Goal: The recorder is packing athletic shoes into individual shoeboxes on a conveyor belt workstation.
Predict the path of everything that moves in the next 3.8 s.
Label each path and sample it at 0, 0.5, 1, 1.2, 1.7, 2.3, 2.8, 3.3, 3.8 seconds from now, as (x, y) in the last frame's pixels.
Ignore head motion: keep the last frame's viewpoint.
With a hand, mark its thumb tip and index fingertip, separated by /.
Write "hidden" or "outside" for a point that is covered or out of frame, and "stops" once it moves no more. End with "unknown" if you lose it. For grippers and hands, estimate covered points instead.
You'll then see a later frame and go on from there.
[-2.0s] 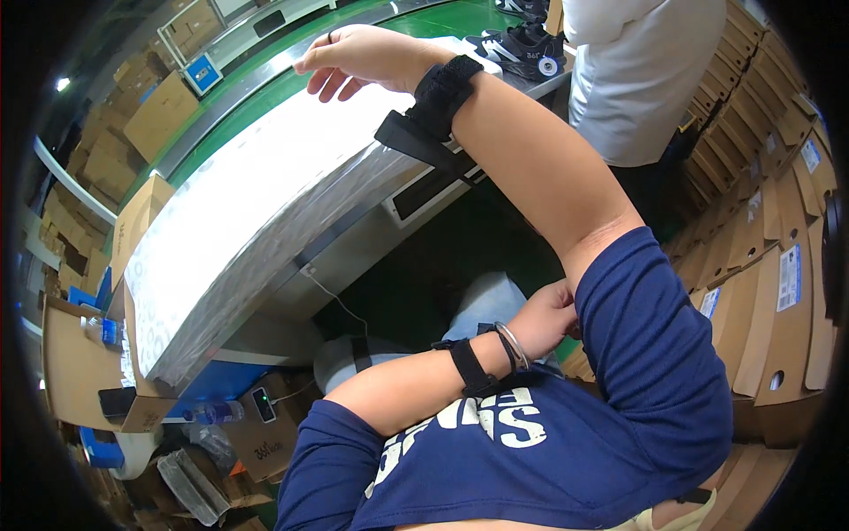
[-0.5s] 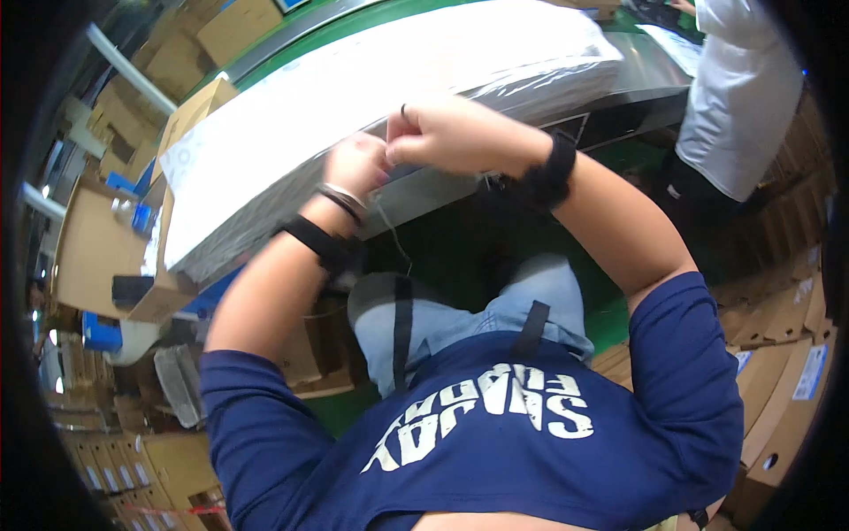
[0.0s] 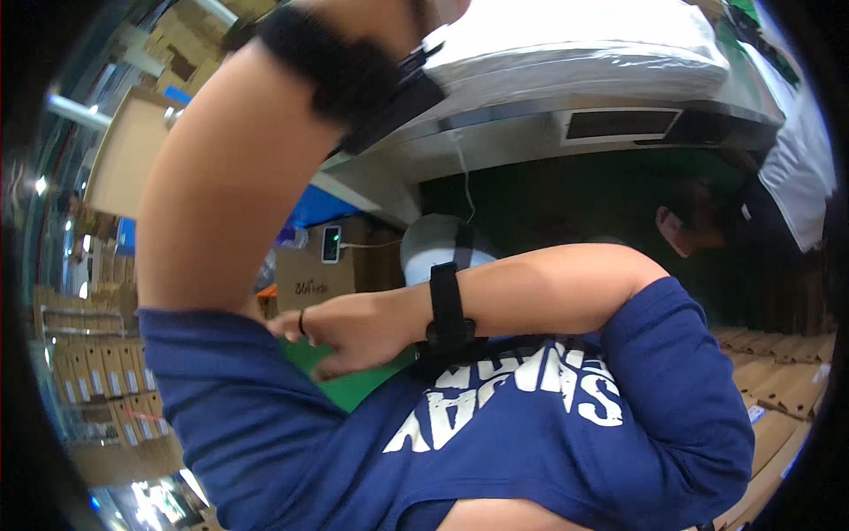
white ring-patterned tissue sheet: (557, 27) (557, 27) (557, 27) (557, 27) (557, 27) (557, 27) (557, 27) (557, 27) (352, 40)
left hand: outside outside outside outside (203, 142)/(201, 145) (182, 206)/(166, 180) (176, 200)/(179, 187) (180, 201)/(162, 179) (336, 86)/(320, 66)
right hand: (321, 374)/(294, 345) (313, 324)/(321, 342) (303, 304)/(320, 319) (303, 296)/(317, 314) (546, 46)/(560, 23) (564, 49)/(576, 31) (567, 56)/(581, 36) (553, 58)/(565, 37) (556, 55)/(565, 30)

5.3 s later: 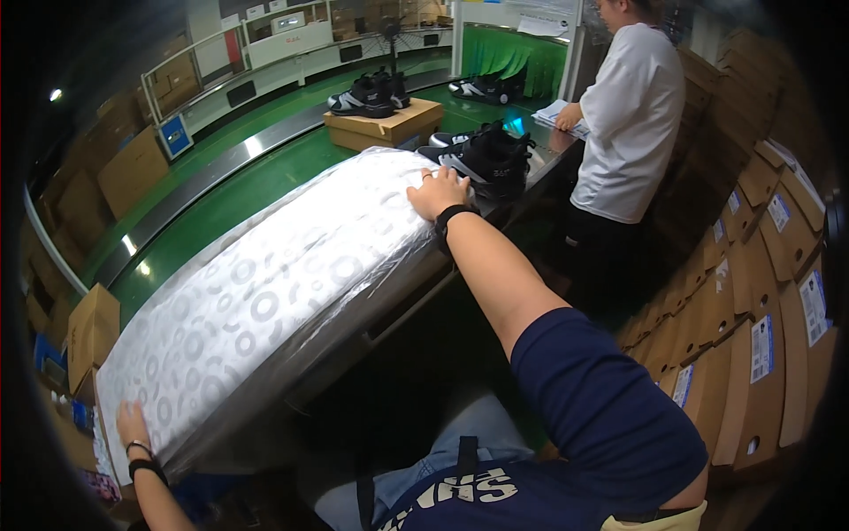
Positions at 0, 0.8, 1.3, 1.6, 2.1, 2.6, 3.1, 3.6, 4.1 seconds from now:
left hand: (134, 405)/(121, 393) (139, 381)/(125, 383) (140, 381)/(124, 381) unknown
right hand: (419, 187)/(431, 172) (435, 184)/(456, 165) (435, 183)/(454, 168) (436, 180)/(457, 162) (436, 182)/(457, 164) (437, 180)/(455, 163) (438, 182)/(452, 171) stops

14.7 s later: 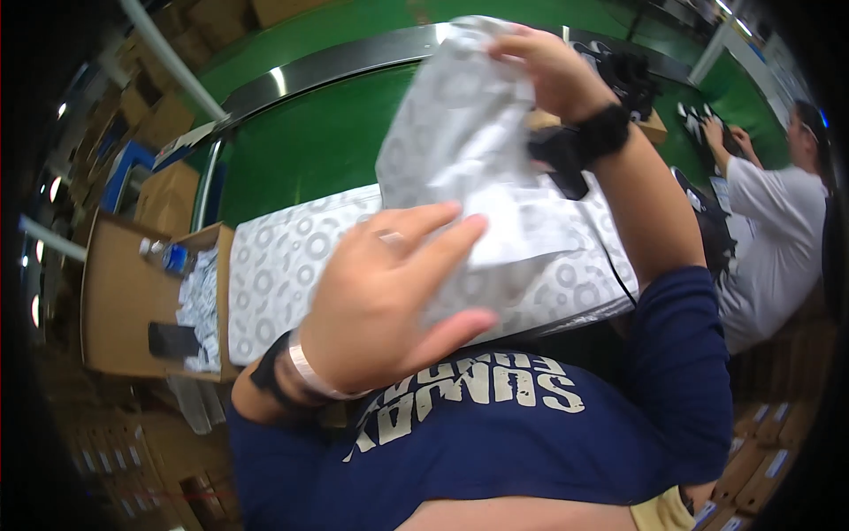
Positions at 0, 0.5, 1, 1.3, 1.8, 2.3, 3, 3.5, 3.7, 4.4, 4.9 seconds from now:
brown 361° kids shoebox: (584, 122) (584, 122) (584, 122) (584, 122) (584, 122) (584, 122) (584, 122) (462, 95) (466, 84) (470, 90) (470, 90)
black and silver sneaker: (536, 67) (536, 67) (540, 70) (594, 117) (570, 202) (539, 236) hidden hidden hidden hidden (462, 127)
white ring-patterned tissue sheet: (471, 173) (507, 253) (505, 244) (511, 247) (506, 244) (483, 249) (469, 262) (469, 239) (469, 239) (498, 227) (443, 74)
left hand: (483, 310)/(475, 227) (477, 256)/(486, 216) (478, 243)/(490, 207) (552, 244)/(560, 197) (536, 295)/(550, 260) (455, 275)/(467, 244) (390, 172)/(382, 146) (389, 129)/(393, 138) (377, 95)/(408, 111) (427, 249)/(400, 199) (390, 93)/(391, 89)
right hand: (488, 44)/(473, 43) (552, 108)/(557, 86) (571, 61)/(565, 54) (668, 125)/(649, 101) (592, 259)/(592, 242) (668, 244)/(680, 238) (526, 170)/(516, 159) (487, 137)/(483, 124) (494, 131)/(498, 98) (559, 234)/(550, 210) (475, 81)/(469, 86)

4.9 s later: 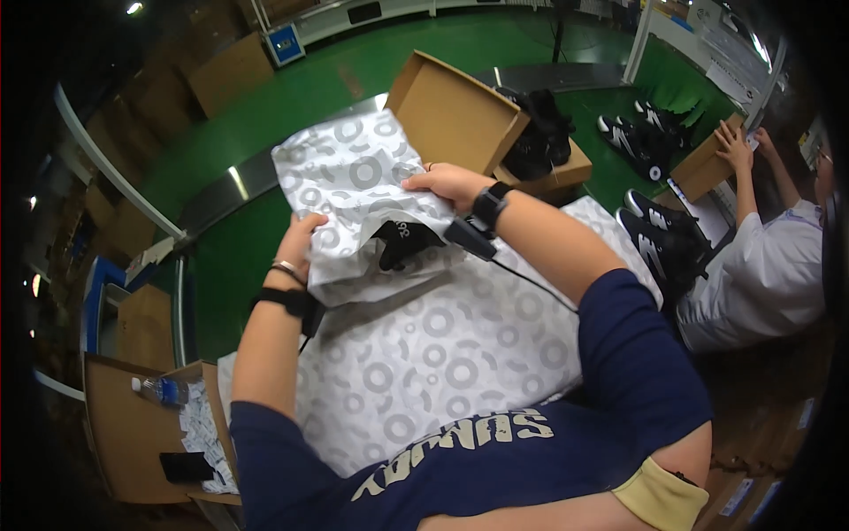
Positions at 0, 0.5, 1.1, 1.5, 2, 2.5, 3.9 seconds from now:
brown 361° kids shoebox: (431, 139) (383, 192) (386, 212) (380, 210) (361, 222) (349, 209) (321, 240)
black and silver sneaker: (533, 146) (533, 146) (533, 146) (533, 146) (533, 146) (533, 146) (437, 332)
left hand: (324, 218)/(326, 207) (242, 298)/(234, 299) (194, 418)/(192, 422) (170, 350)/(172, 343) (302, 261)/(267, 252) (326, 283)/(306, 242) (280, 439)/(250, 438)
right hand: (404, 185)/(400, 189) (417, 227)/(412, 220) (424, 284)/(405, 265) (482, 256)/(481, 241) (426, 231)/(444, 209) (450, 191)/(470, 167) (412, 268)/(407, 256)

